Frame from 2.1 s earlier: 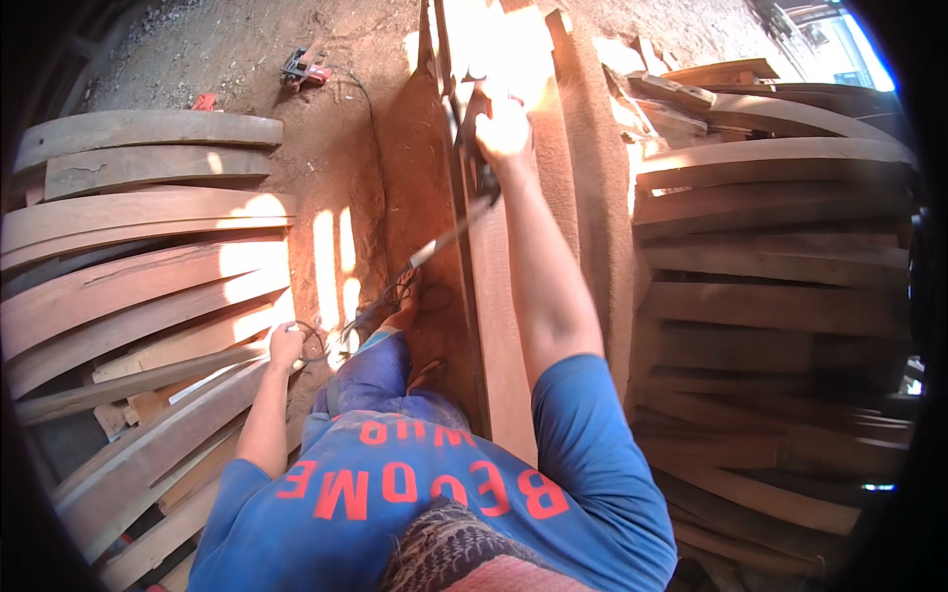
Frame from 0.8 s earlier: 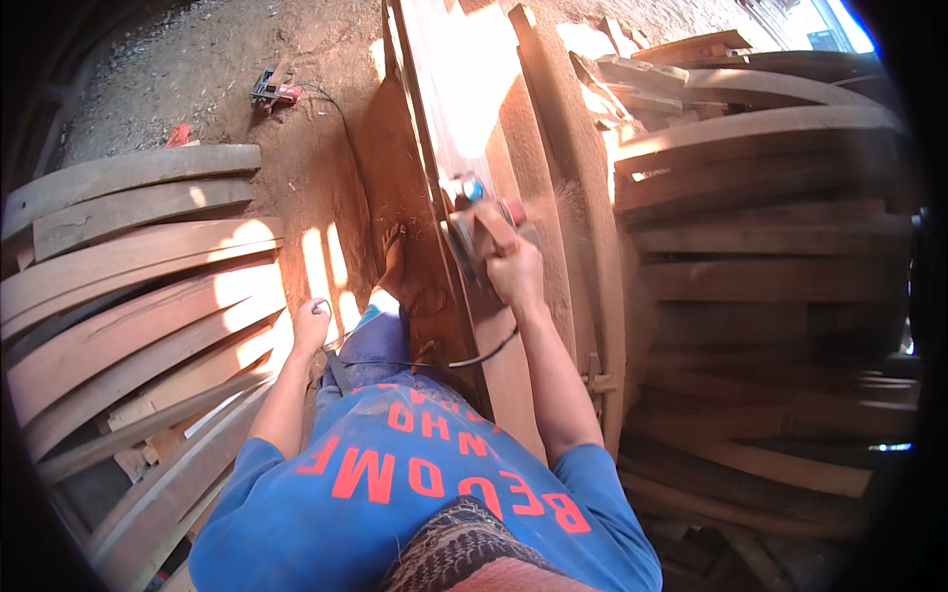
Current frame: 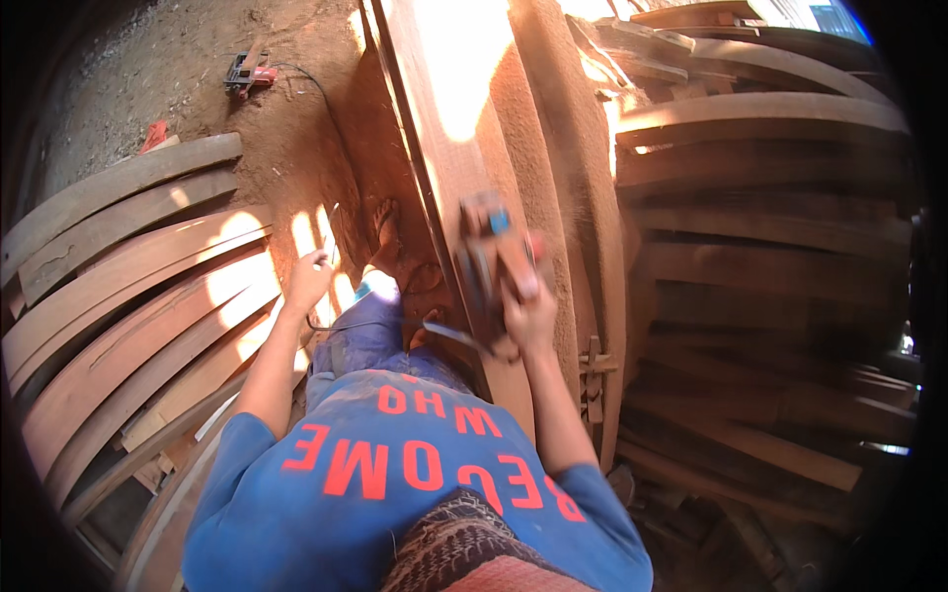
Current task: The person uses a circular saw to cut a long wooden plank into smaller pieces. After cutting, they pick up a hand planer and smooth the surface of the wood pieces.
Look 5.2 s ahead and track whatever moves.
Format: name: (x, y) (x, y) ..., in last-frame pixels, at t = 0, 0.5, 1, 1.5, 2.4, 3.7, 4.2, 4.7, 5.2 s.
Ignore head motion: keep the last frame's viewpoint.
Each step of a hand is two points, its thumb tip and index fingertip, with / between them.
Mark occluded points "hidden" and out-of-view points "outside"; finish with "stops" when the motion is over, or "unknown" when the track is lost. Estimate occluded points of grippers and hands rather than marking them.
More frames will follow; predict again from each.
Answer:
electric hand planer with blue knob: (496, 266) (520, 360) (436, 47) (461, 199) (416, 32) (448, 137) outside (449, 117) (464, 147)
black power cord: (432, 327) (476, 402) (388, 263) (403, 293) (384, 255) (395, 276) (348, 134) (397, 170) (401, 238)
left hand: (324, 265)/(323, 252) (368, 290)/(368, 275) (292, 245)/(288, 233) (325, 267)/(321, 257) (297, 238)/(293, 230) (305, 224)/(305, 215) (279, 121)/(280, 116) (385, 96)/(380, 82) (399, 110)/(401, 101)
right hand: (507, 288)/(514, 282) (529, 390)/(530, 387) (446, 40)/(448, 36) (469, 219)/(477, 207) (429, 33)/(440, 22) (471, 171)/(470, 166) outside (457, 142)/(472, 133) (478, 184)/(495, 170)

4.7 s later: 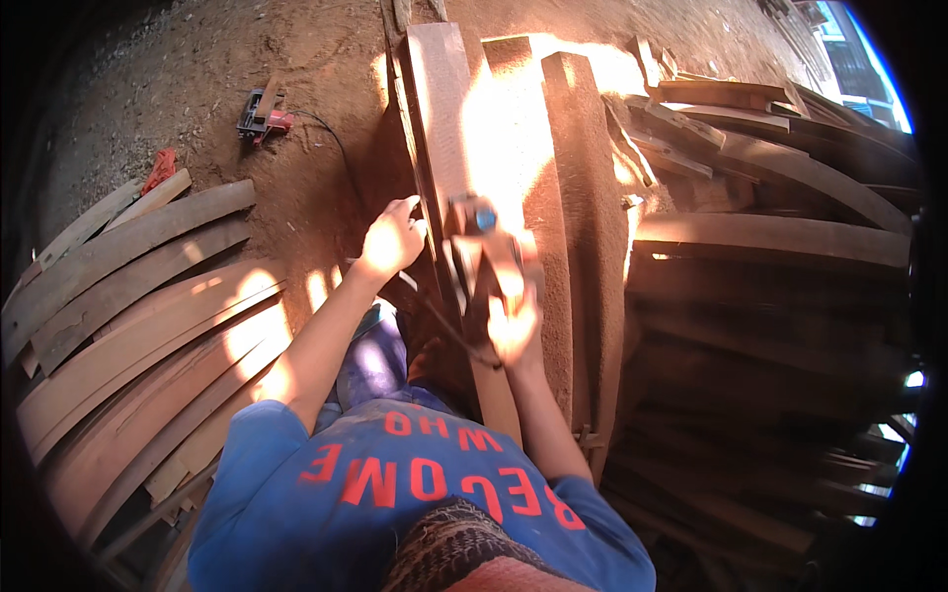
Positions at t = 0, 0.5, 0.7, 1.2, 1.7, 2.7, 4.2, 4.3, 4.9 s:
electric hand planer with blue knob: (486, 263) (496, 291) (472, 149) (452, 51) (505, 391) (435, 34) (475, 183) (483, 216) (493, 253)
black power cord: (430, 303) (430, 361) (424, 333) (441, 320) (346, 369) (395, 241) (427, 251) (429, 269) (427, 343)
left hand: (420, 221)/(413, 198) (431, 228)/(432, 214) (437, 245)/(428, 237) (407, 250)/(408, 232) (319, 329)/(316, 317) (321, 306)/(323, 291) (413, 185)/(406, 163) (423, 188)/(415, 167) (426, 197)/(423, 173)
right hand: (492, 294)/(506, 284) (505, 330)/(523, 318) (487, 181)/(508, 167) (456, 41)/(479, 30) (504, 423)/(516, 411) (446, 36)/(445, 21) (480, 211)/(498, 198) (486, 249)/(503, 235) (501, 296)/(519, 281)

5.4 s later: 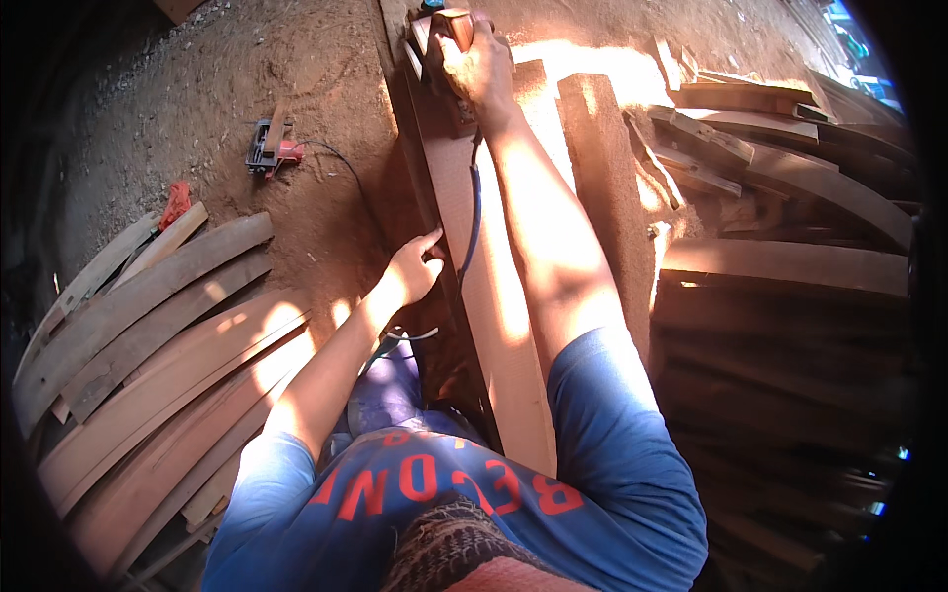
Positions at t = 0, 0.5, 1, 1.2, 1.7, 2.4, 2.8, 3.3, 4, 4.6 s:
electric hand planer with blue knob: (441, 52) (528, 368) (531, 388) (499, 259) (451, 86) (540, 493) (537, 400) (470, 140) (527, 362) (577, 523)
black power cord: (462, 274) (467, 419) (466, 437) (471, 406) (464, 282) (455, 454) (482, 465) (461, 362) (471, 441) (554, 564)
left hand: (439, 259)/(440, 233) (457, 291)/(445, 267) (457, 286)/(448, 264) (455, 300)/(455, 280) (443, 312)/(443, 287) (382, 410)/(376, 395) (380, 402)/(372, 386) (370, 371)/(363, 355) (408, 407)/(403, 382) (501, 455)/(545, 449)
right hand: (443, 46)/(476, 29) (531, 402)/(544, 393) (535, 417)/(550, 412) (512, 293)/(534, 279) (455, 57)/(488, 36) (538, 509)/(541, 508) (547, 424)/(549, 419) (496, 136)/(494, 114) (534, 388)/(548, 373) (574, 536)/(579, 531)

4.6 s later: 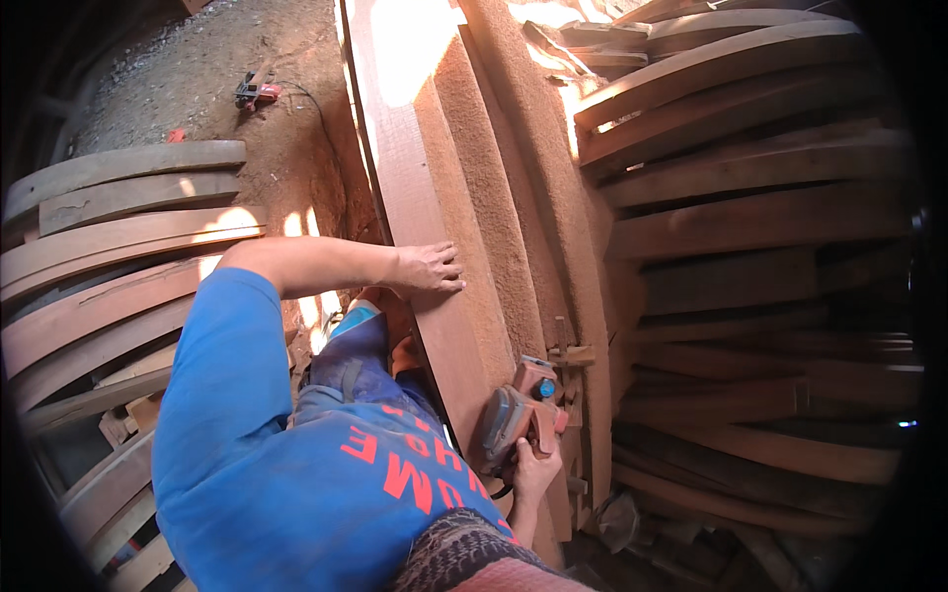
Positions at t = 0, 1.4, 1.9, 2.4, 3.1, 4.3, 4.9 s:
electric hand planer with blue knob: (524, 419) (492, 367) (396, 174) outside (395, 193) (410, 272) (483, 427)
black power cord: (496, 493) (460, 453) (442, 332) (384, 135) (403, 272) (416, 379) (447, 464)
left hand: (407, 292)/(461, 284) (411, 299)/(434, 277) (303, 315)/(301, 305) (274, 275)/(276, 277) (353, 201)/(368, 209) (336, 396)/(335, 389) (352, 419)/(348, 409)
right hand: (522, 441)/(530, 435) (489, 397)/(498, 393) (403, 197)/(410, 197) outside (399, 208)/(405, 200) (417, 267)/(412, 247) (490, 455)/(492, 449)

